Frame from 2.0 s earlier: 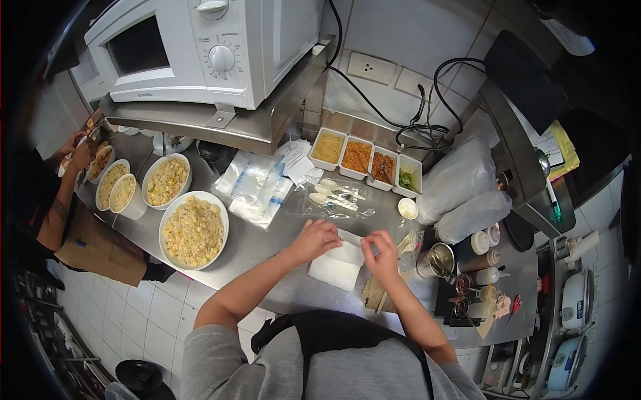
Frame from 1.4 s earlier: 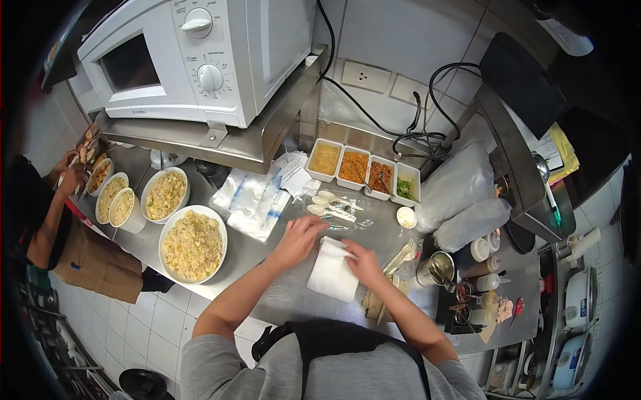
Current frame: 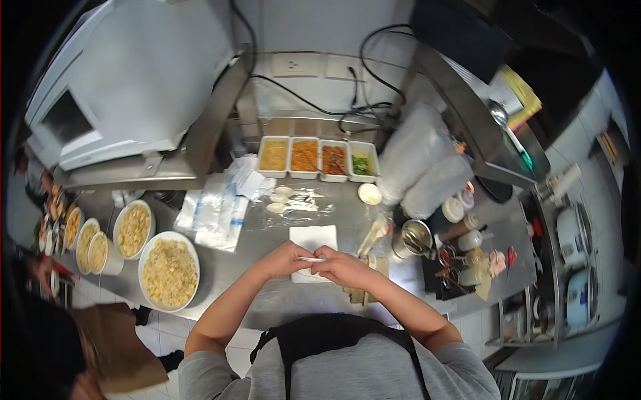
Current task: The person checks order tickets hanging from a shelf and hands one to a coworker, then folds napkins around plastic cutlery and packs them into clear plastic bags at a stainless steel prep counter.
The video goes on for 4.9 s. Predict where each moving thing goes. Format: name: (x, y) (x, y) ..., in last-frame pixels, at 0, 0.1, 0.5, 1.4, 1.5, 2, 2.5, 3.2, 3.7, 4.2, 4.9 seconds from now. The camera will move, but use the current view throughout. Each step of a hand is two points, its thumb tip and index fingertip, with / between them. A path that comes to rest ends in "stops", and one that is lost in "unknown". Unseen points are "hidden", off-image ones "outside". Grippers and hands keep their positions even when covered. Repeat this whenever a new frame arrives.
white napkin with plastic cutlery: (311, 260) (324, 265) (413, 296) (404, 293) (398, 291) (370, 294) (331, 290) (335, 293) (331, 287) (290, 246) (286, 250)
clear plastic bag with blue strip: hidden hidden hidden hidden hidden (214, 226) (211, 221) (217, 228) (238, 229) (229, 229) (258, 235)
left hand: (312, 266)/(314, 263) (326, 266)/(327, 263) (376, 300)/(358, 298) (368, 287)/(367, 278) (366, 290)/(364, 283) (241, 252)/(228, 246) (238, 234)/(227, 226) (230, 240)/(224, 239) (244, 233)/(242, 243) (279, 246)/(270, 243) (261, 249)/(256, 237)
right hand: (323, 276)/(316, 270) (339, 281)/(331, 276) (418, 303)/(414, 295) (411, 299)/(405, 292) (406, 297)/(399, 290) (375, 297)/(367, 291) (342, 293)/(332, 289) (346, 295)/(336, 292) (339, 290)/(329, 286) (277, 246)/(283, 245) (275, 236)/(288, 243)

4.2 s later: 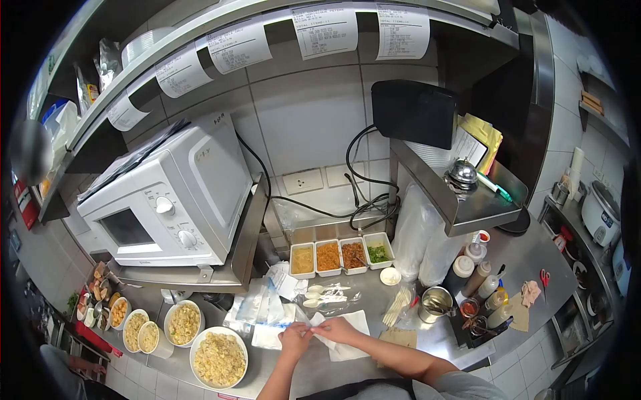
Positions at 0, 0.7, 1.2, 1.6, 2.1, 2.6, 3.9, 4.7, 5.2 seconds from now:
white napkin with plastic cutlery: (324, 331) (322, 335) (361, 323) (381, 328) (373, 327) (404, 320) (447, 336) (414, 340) (364, 341)
clear plastic bag with blue strip: (270, 322) (296, 325) (324, 319) (341, 319) (348, 320) (368, 316) (412, 332) (372, 339) (323, 314)
left hand: (315, 333)/(307, 331) (300, 337)/(295, 327) (291, 321)/(291, 322) (302, 314)/(305, 320) (340, 316)/(336, 310) (243, 298)/(235, 299) (342, 321)/(372, 329) (321, 330)/(324, 332) (343, 337)/(328, 336)
right hand: (313, 332)/(319, 331) (310, 325)/(323, 330) (355, 310)/(368, 318) (377, 310)/(391, 322) (372, 314)/(379, 323) (409, 308)/(408, 319) (458, 324)/(452, 332) (417, 329)/(414, 335) (363, 345)/(366, 341)

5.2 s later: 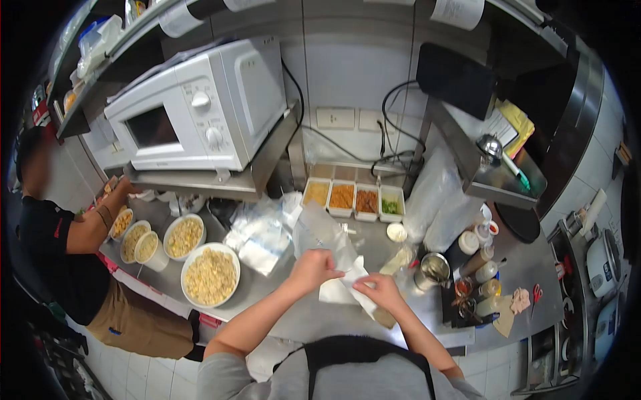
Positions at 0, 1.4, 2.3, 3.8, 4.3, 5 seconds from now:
white napkin with plastic cutlery: (359, 283) (345, 283) (297, 289) (284, 309) (288, 314) (284, 283)
clear plastic bag with blue strip: (327, 242) (306, 271) (308, 289) (297, 299) (299, 305) (295, 287)
stack of white napkins: (339, 287) (339, 287) (339, 287) (338, 275) (360, 264) (360, 264)
left hand: (340, 273)/(325, 268) (328, 272)/(331, 266) (307, 287)/(308, 269) (307, 301)/(303, 278) (307, 296)/(303, 280) (263, 308)/(260, 306)
right hand: (356, 286)/(360, 284) (345, 291)/(341, 279) (312, 282)/(295, 283) (350, 278)/(352, 265) (316, 286)/(314, 265) (332, 313)/(332, 312)

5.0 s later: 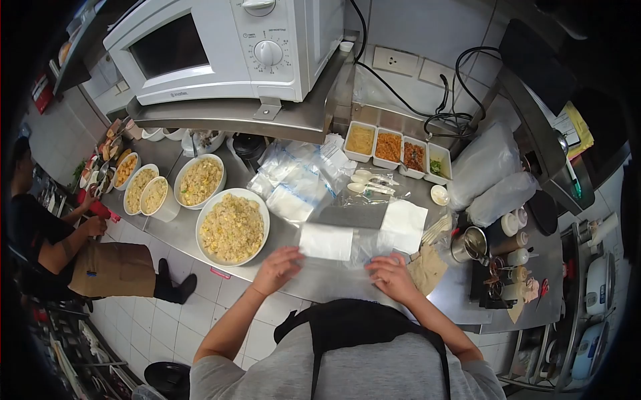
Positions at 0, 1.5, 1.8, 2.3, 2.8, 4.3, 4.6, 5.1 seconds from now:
white napkin with plastic cutlery: (325, 242) (325, 254) (353, 259) (341, 258) (359, 272) (372, 269) stops
clear plastic bag with blue strip: (339, 248) (346, 255) (353, 258) (345, 251) (361, 249) (373, 250) (377, 255) (374, 267)
left hand: (298, 271)/(296, 269) (355, 264)/(358, 241) (345, 250)/(343, 241) (335, 247)/(333, 251) (357, 250)/(363, 243) (374, 240)/(376, 241) (371, 246)/(375, 244) (362, 244)/(367, 249)
right hand: (376, 280)/(377, 279) (347, 277)/(358, 248) (365, 274)/(381, 248) (380, 277)/(371, 269) (363, 263)/(355, 255) (388, 247)/(386, 239) (387, 244)/(386, 245) (386, 253)/(381, 252)

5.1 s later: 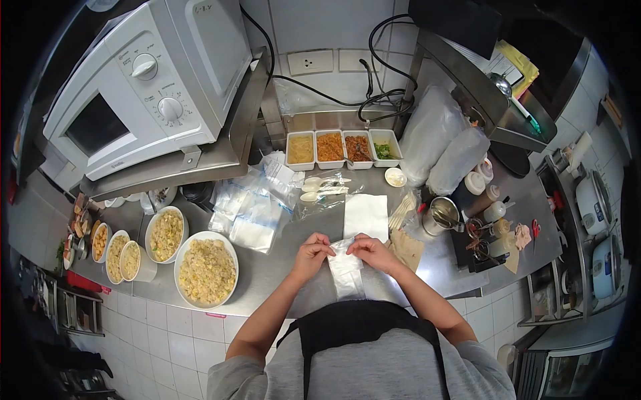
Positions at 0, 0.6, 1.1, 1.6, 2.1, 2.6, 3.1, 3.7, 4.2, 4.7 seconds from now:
white napkin with plastic cutlery: (346, 271) (349, 271) (414, 282) (415, 221) (435, 201) (450, 194) (416, 183) (393, 183) (394, 211) (409, 238)
clear plastic bag with blue strip: (346, 269) (349, 267) (413, 279) (415, 221) (435, 201) (448, 195) (414, 183) (390, 184) (393, 211) (407, 238)
piece of clear tape: hidden hidden hidden hidden (501, 262) (515, 260) (430, 210) (394, 198) hidden hidden
left hand: (328, 251)/(333, 254) (342, 263)/(347, 249) (389, 271)/(400, 267) (399, 236)/(397, 224) (423, 218)/(419, 205) (433, 211)/(428, 199) (402, 208)/(399, 194) (383, 214)/(377, 200) (410, 233)/(405, 202) (393, 226)/(390, 224)
right hand: (354, 252)/(349, 253) (357, 260)/(352, 251) (417, 271)/(408, 265) (510, 250)/(508, 250) (504, 260)/(504, 262) (516, 259)/(517, 257) (433, 217)/(434, 196) (397, 199)/(397, 194) (414, 225)/(416, 219) (415, 222)/(420, 220)

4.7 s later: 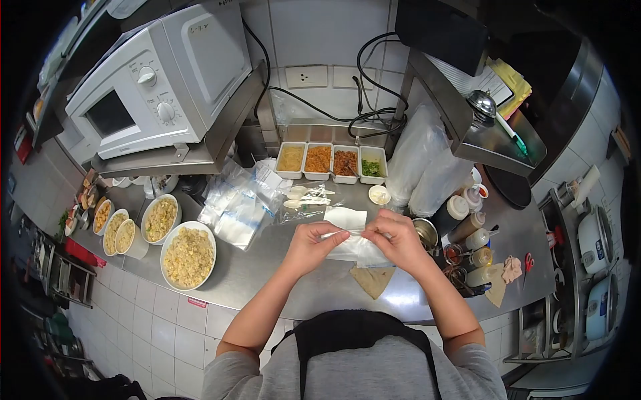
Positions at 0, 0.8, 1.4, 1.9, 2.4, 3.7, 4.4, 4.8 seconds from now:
white napkin with plastic cutlery: (361, 250) (284, 240) hidden hidden hidden hidden hidden hidden
clear plastic bag with blue strip: (359, 250) (284, 240) hidden hidden hidden hidden hidden hidden
brown cloth: (373, 279) (372, 269) (369, 270) stops
white plastic spoon: hidden hidden hidden (317, 200) (325, 187) (315, 278) (320, 269) (324, 265)
white plastic fork: hidden hidden hidden hidden hidden (379, 225) (353, 269) (327, 270)
left hand: (347, 236)/(346, 235) (263, 236)/(267, 239) (313, 250)/(308, 232) (323, 266)/(323, 248) (326, 267)/(328, 250) (311, 248)/(319, 250) (302, 240)/(322, 245) (308, 233)/(322, 242)
right hand: (367, 235)/(372, 234) (374, 290)/(376, 290) (373, 282)/(376, 274) (332, 197)/(329, 196) (335, 189)/(335, 188) (375, 231)/(382, 233) (355, 278)/(361, 287) (330, 278)/(335, 283)

